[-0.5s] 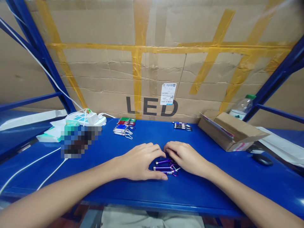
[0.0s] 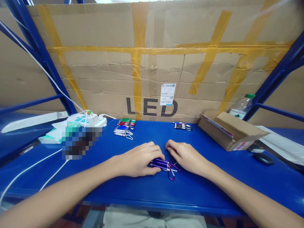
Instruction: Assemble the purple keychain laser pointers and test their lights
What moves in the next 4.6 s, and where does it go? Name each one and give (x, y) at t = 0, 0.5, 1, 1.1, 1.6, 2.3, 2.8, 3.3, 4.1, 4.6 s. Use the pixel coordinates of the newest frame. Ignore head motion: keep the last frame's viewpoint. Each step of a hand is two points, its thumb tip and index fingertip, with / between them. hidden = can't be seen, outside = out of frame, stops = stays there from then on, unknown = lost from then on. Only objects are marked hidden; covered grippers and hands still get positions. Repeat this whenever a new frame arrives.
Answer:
bunch of purple keychain laser pointers: (161, 165) (148, 154) (129, 149) (127, 147) (121, 139) (123, 138) (119, 138) stops
bunch of black keychain laser pointers: (181, 127) (181, 127) (181, 127) (181, 127) (181, 127) (181, 127) (181, 127) (180, 127) (170, 140) (167, 145)
left hand: (162, 172)/(164, 164) (144, 156)/(148, 152) (119, 149)/(125, 147) (116, 147)/(123, 144) (114, 139)/(117, 136) (117, 137)/(117, 138) (152, 140)/(153, 138) (154, 149)/(157, 145) (151, 135)/(153, 136) (137, 120)/(148, 123)
right hand: (168, 147)/(166, 151) (169, 147)/(168, 149) (169, 148)/(168, 149) (169, 148)/(168, 149) (169, 148)/(168, 149) (170, 145)/(169, 148) (186, 132)/(182, 126) (183, 130)/(179, 124) (172, 141)/(169, 138) (169, 147)/(166, 144)

